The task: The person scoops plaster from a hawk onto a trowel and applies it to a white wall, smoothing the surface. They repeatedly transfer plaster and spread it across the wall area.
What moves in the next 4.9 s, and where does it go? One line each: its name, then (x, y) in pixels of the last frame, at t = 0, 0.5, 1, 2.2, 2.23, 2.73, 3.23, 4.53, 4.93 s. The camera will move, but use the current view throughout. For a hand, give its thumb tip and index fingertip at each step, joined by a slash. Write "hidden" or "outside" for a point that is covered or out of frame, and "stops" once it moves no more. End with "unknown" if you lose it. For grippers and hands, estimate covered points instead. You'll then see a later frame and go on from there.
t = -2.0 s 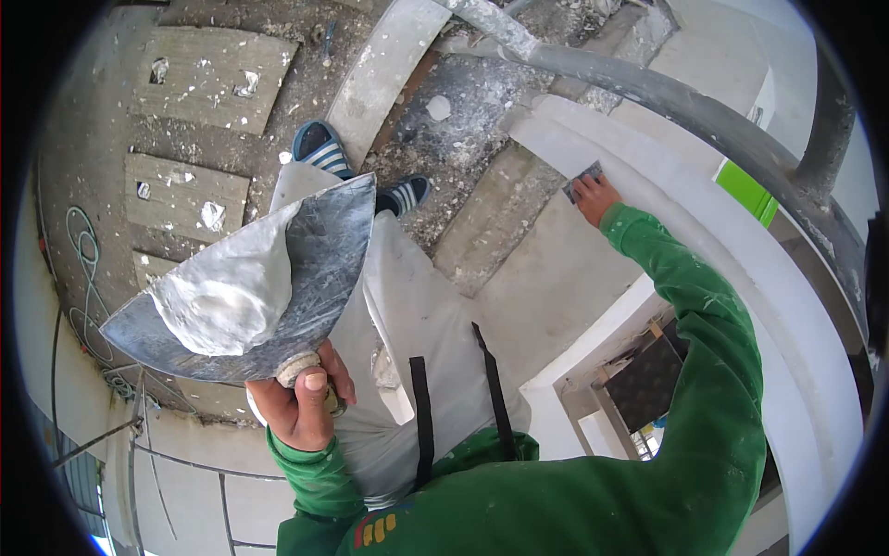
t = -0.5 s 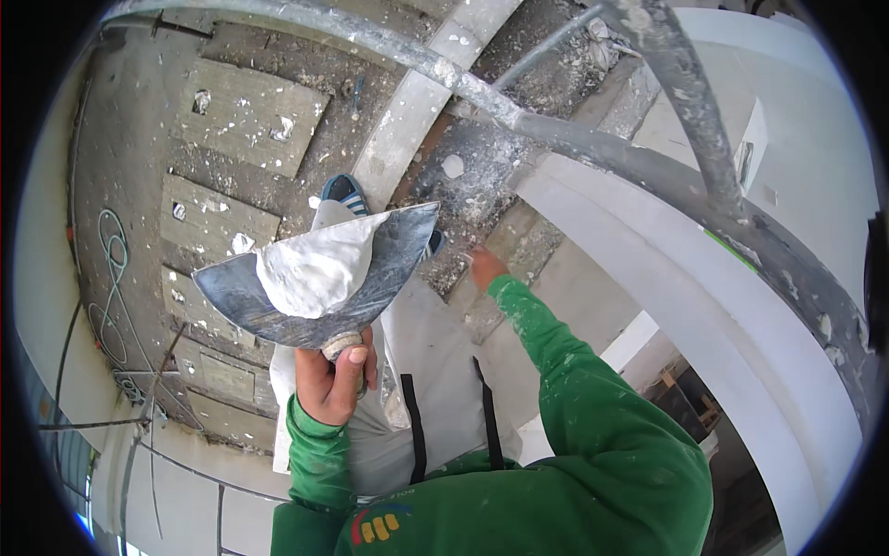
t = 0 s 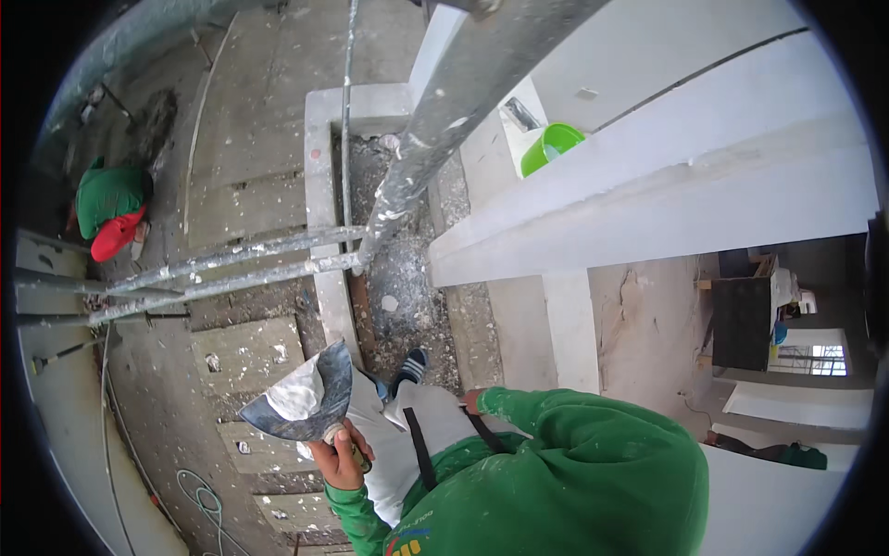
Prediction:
wide putty knife with handle: (308, 406) (405, 379) (461, 390) (471, 417) (472, 413) (461, 407) (499, 392) (587, 455) (621, 358)
small rectangular metal scraper: hidden (480, 325) (553, 308) hidden hidden (587, 320) (509, 381) (620, 412) (576, 494)
left hand: (341, 431)/(332, 418) (423, 434)/(414, 413) (468, 445)/(465, 408) (478, 470)/(473, 440) (479, 468)/(473, 439) (473, 465)/(464, 433) (500, 454)/(495, 427) (541, 499)/(575, 462) (602, 418)/(603, 392)
right hand: (465, 408)/(465, 403) (489, 327)/(490, 327) (568, 322)/(567, 312) unknown

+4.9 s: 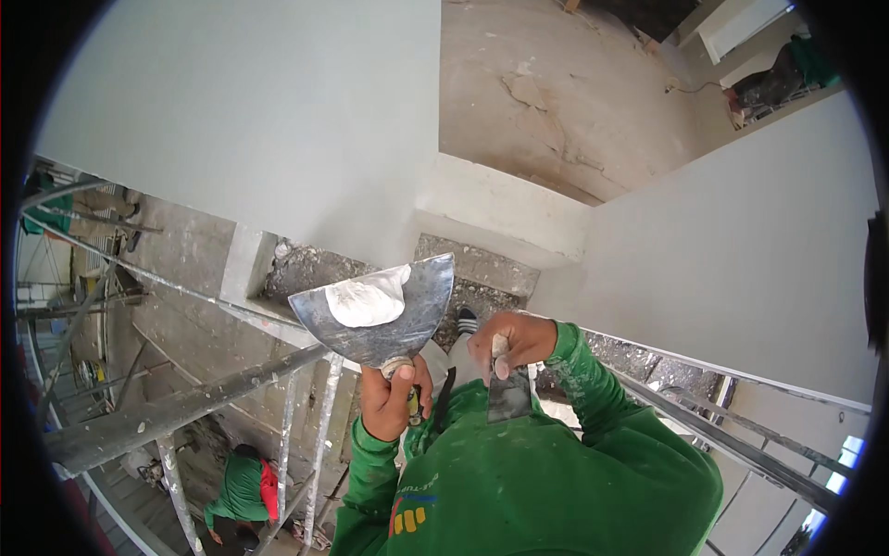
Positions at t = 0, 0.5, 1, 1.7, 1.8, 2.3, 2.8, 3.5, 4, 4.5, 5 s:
wide putty knife with handle: (378, 316) (583, 205) (678, 155) (686, 156) (686, 154) (726, 223) (570, 101) (334, 118) (177, 99) (120, 230) (258, 352)
small rectangular metal scraper: (508, 392) (568, 359) (622, 284) (635, 289) (649, 292) (674, 357) (667, 127) outside (166, 93) (117, 214) (190, 294)
left hand: (407, 367)/(401, 343) (587, 265)/(582, 219) (554, 146)/(532, 111) (513, 148)/(507, 147) (492, 152)/(482, 151) (709, 301)/(717, 256) (607, 189)/(603, 170) (387, 132)/(343, 121) (221, 118)/(215, 99) (137, 195)/(142, 193) (248, 315)/(258, 323)
right hand: (495, 379)/(493, 376) (566, 335)/(557, 331) (629, 260)/(624, 255) (652, 275)/(639, 262) (662, 291)/(646, 271) (683, 358)/(677, 336) (677, 108)/(658, 110) outside (171, 67)/(148, 105) (116, 198)/(119, 222) (179, 302)/(183, 307)

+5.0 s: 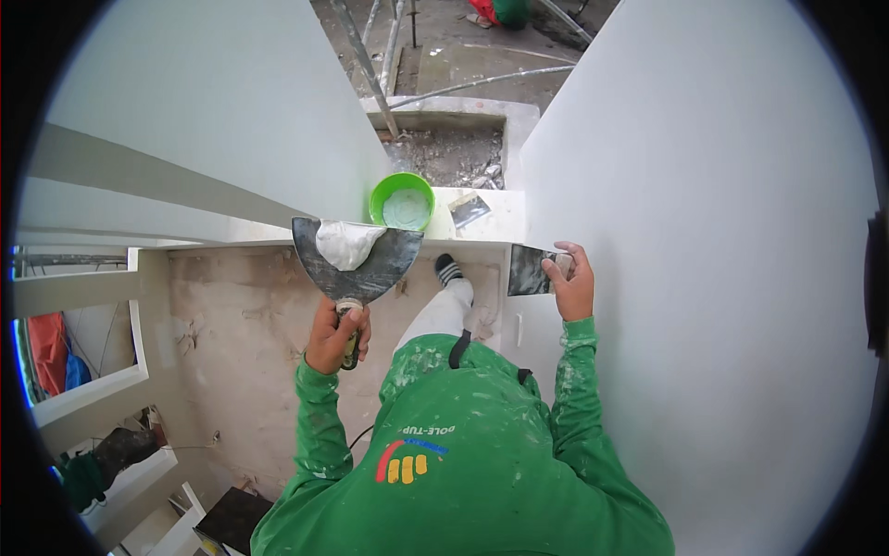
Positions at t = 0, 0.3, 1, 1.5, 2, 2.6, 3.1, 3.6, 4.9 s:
wide putty knife with handle: (354, 264) (353, 295) (360, 236) (323, 85) (306, 118) (311, 144) (317, 126) (379, 97) (366, 198)
small rectangular metal scraper: (533, 271) (512, 264) (560, 151) (480, 21) (487, 38) (491, 35) (520, 23) (456, 41) (279, 128)
left hand: (357, 309)/(358, 295) (360, 337)/(359, 323) (359, 284)/(361, 272) (322, 130)/(323, 119) (295, 148)/(296, 151) (301, 167)/(298, 174) (325, 143)/(321, 128) (382, 123)/(380, 119) (391, 184)/(371, 181)
right hand: (549, 260)/(549, 251) (524, 246)/(521, 238) (566, 99)/(554, 102) outside (474, 2)/(485, 0) (483, 5)/outside outside (417, 19)/(423, 24) (307, 137)/(286, 127)

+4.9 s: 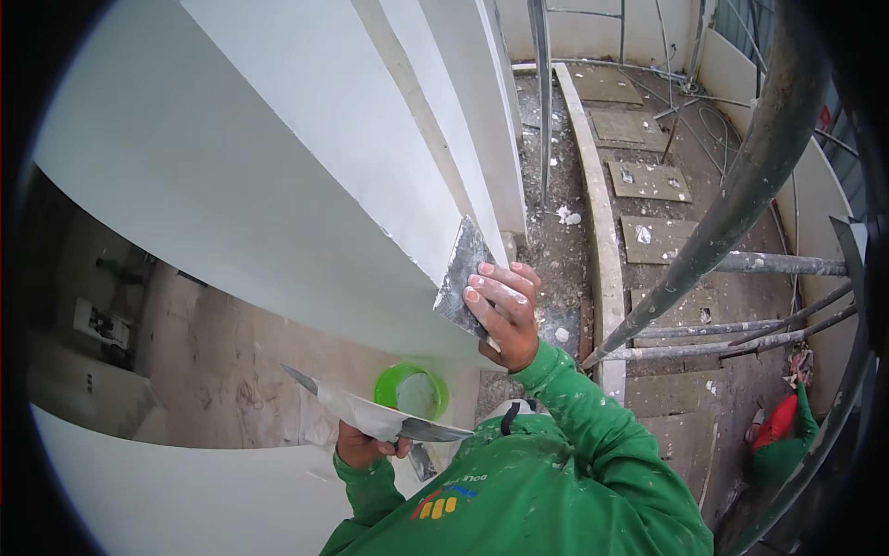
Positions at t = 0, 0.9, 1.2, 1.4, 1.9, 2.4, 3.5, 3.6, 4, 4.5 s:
wide putty knife with handle: (372, 414) (367, 406) (365, 405) (357, 411) (401, 421) (374, 425) (459, 459) (404, 451) (325, 410) (356, 413)
small rectangular metal scraper: (468, 279) (362, 68) hidden hidden (559, 351) (506, 371) (504, 421) (525, 408) (566, 317) (534, 342)
left hand: (393, 448)/(396, 422) (391, 451)/(386, 426) (391, 447)/(378, 418) (389, 451)/(376, 428) (437, 484)/(439, 473) (427, 487)/(419, 471) (437, 480)/(455, 473) (408, 495)/(426, 477) (370, 451)/(372, 437) (381, 435)/(380, 420)
right hand: (456, 330)/(460, 296) (417, 133)/(351, 59) unknown

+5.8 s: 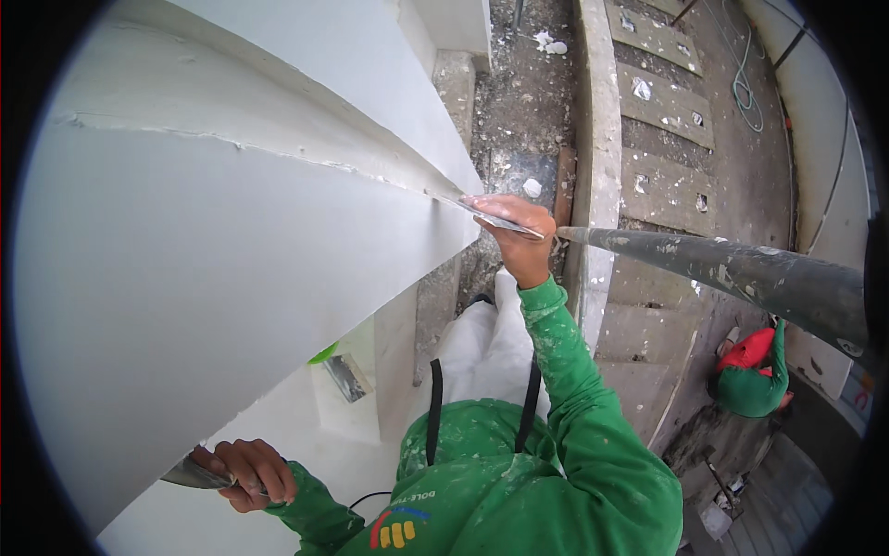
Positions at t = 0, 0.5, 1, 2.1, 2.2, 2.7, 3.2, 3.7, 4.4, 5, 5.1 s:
wide putty knife with handle: (187, 474) (183, 471) (179, 472) (154, 472) (151, 470) (143, 473) (172, 478) (188, 472) (181, 473) (181, 468) (182, 465)
small rectangular metal scraper: (486, 217) (562, 125) (521, 190) (534, 198) (447, 202) (480, 167) (478, 212) (466, 210) (477, 209) (465, 208) (466, 205)
left hand: (218, 492)/(213, 458) (204, 494)/(198, 463) (201, 492)/(199, 472) (207, 502)/(205, 483) (206, 499)/(204, 480) (202, 503)/(196, 481) (207, 498)/(203, 472) (201, 492)/(202, 464) (212, 493)/(209, 473) (215, 489)/(216, 470) (216, 489)/(217, 471)
right hand: (478, 218)/(475, 206) (507, 181)/(516, 157) (490, 206)/(500, 175) (479, 222)/(466, 194) (438, 219)/(425, 189) (470, 191)/(464, 148) (455, 212)/(455, 197) (442, 208)/(444, 194) (448, 203)/(448, 191) (440, 209)/(438, 181) (435, 200)/(434, 177)

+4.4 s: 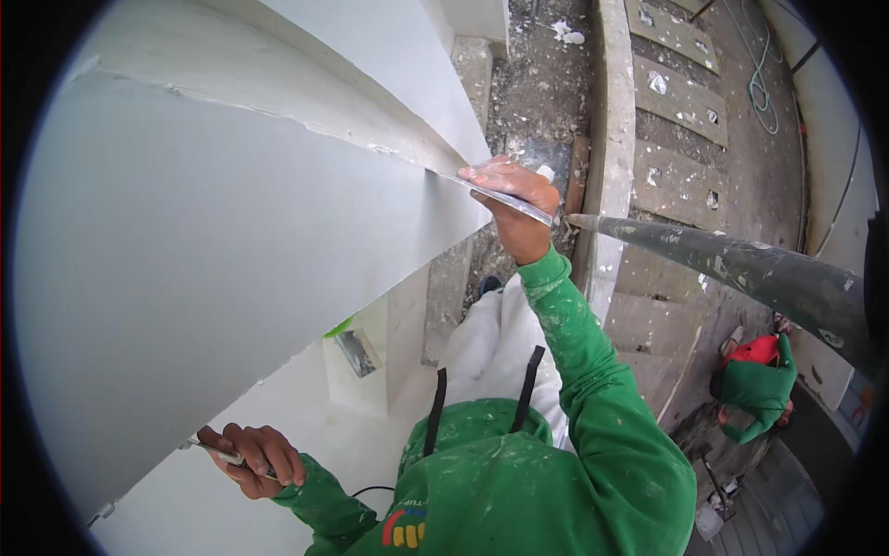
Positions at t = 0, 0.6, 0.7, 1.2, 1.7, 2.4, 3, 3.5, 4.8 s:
wide putty knife with handle: (197, 442) (198, 437) (198, 434) (198, 424) (221, 435) (245, 456) (281, 454) (281, 451) (259, 449)
small rectangular metal scraper: (493, 196) (483, 195) (484, 192) (462, 184) (479, 192) (491, 201) (485, 181) (492, 189) (497, 184)
left hand: (226, 461)/(225, 442) (230, 457)/(232, 438) (231, 457)/(233, 439) (234, 458)/(228, 428) (234, 455)/(218, 414) (236, 455)/(221, 414) (254, 445)/(243, 404) (250, 440)/(244, 399) (241, 444)/(226, 395)
right hand: (466, 188)/(467, 177) (459, 194)/(459, 168) (455, 186)/(455, 165) (443, 180)/(442, 167) (456, 186)/(453, 170) (467, 176)/(463, 164) (462, 189)/(459, 177) (463, 187)/(462, 174) (468, 185)/(471, 160)

